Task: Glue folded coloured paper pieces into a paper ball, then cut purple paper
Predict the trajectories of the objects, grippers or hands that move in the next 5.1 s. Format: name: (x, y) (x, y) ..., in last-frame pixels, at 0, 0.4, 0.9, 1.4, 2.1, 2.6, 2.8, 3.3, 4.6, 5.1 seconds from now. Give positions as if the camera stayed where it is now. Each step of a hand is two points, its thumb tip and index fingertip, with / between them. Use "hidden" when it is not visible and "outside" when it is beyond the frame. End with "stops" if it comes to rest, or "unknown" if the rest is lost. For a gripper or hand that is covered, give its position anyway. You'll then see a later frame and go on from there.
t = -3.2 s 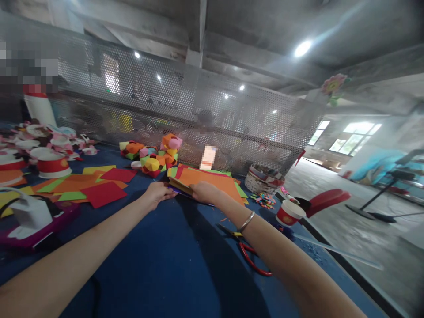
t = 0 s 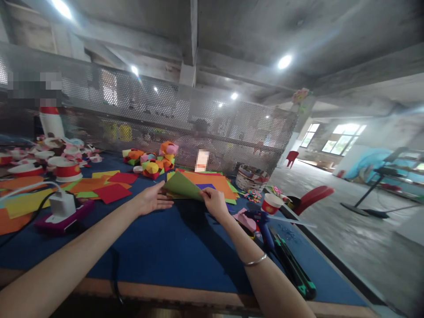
bunch of purple, lilac, pink and green sheets: (187, 187) (189, 193) (192, 194) (198, 192) (197, 192) (194, 189) (185, 183) (187, 184) (189, 186) (189, 187)
left hand: (166, 181)/(172, 191) (163, 185)/(172, 185) (172, 189)/(174, 189) (183, 199)/(186, 193) (182, 199)/(185, 189) (179, 188)/(182, 185) (175, 180)/(179, 177) (175, 185)/(174, 180) (173, 185)/(175, 182) (172, 192)/(178, 183)
right hand: (201, 192)/(198, 197) (188, 205)/(189, 207) (171, 209)/(170, 194) (171, 189)/(181, 183) (174, 192)/(174, 190) (175, 197)/(169, 193) (164, 208)/(161, 190) (171, 175)/(170, 180) (173, 183)/(168, 190) (166, 183)/(165, 189)

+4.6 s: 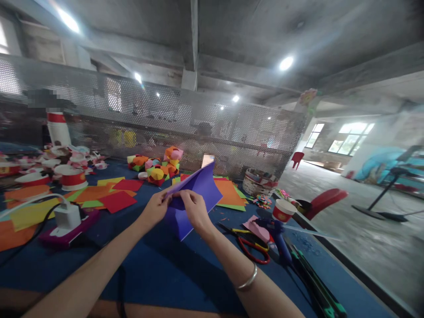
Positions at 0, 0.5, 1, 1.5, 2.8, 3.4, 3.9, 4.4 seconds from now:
left hand: (181, 193)/(182, 190) (179, 200)/(185, 191) (180, 197)/(185, 194) (177, 201)/(187, 191) (179, 193)/(179, 194) (174, 201)/(179, 205) (172, 200)/(180, 202) unknown
right hand: (180, 191)/(175, 199) (173, 191)/(171, 198) (168, 195)/(171, 197) (171, 198)/(169, 197) (179, 196)/(178, 203) (176, 197)/(173, 201) (176, 197)/(173, 200) (183, 196)/(183, 199)

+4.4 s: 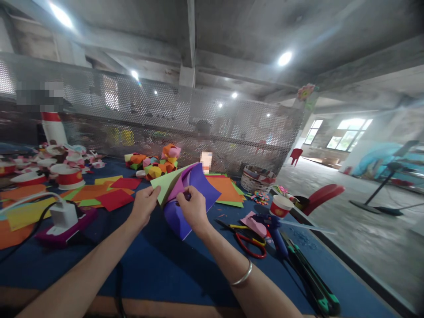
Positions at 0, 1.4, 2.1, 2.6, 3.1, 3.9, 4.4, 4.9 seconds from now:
bunch of purple, lilac, pink and green sheets: (189, 194) (188, 192) (188, 189) (172, 184) (178, 185) (171, 186) (160, 187) (176, 201)
right hand: (180, 194)/(180, 196) (187, 190)/(189, 194) (180, 189)/(180, 194) (191, 184)/(194, 177) (188, 178)/(196, 170) (200, 168)/(205, 172) (226, 154)/(230, 158) (174, 173)/(176, 169)

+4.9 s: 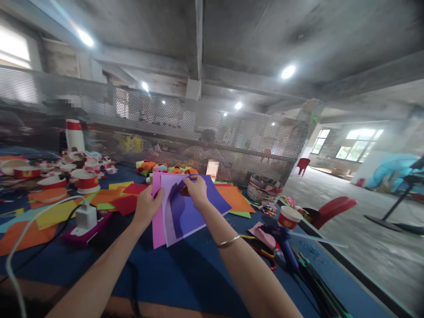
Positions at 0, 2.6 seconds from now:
bunch of purple, lilac, pink and green sheets: (185, 208) (196, 228)
red and yellow handled scissors: (260, 247) (372, 298)
left hand: (164, 188)/(162, 191) (192, 198)/(186, 196)
right hand: (184, 180)/(186, 177) (382, 307)/(366, 294)

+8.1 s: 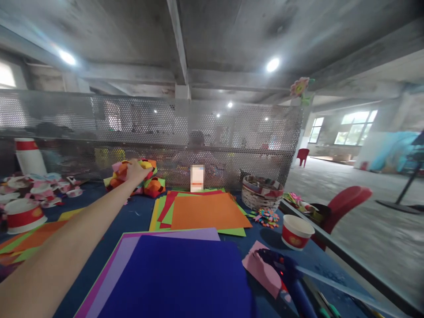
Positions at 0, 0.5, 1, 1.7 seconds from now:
bunch of purple, lilac, pink and green sheets: (172, 274) (172, 274) (172, 274) (161, 289)
left hand: (152, 168)/(136, 162) (153, 168)/(138, 162) (172, 203)/(172, 200) (129, 253)/(126, 241)

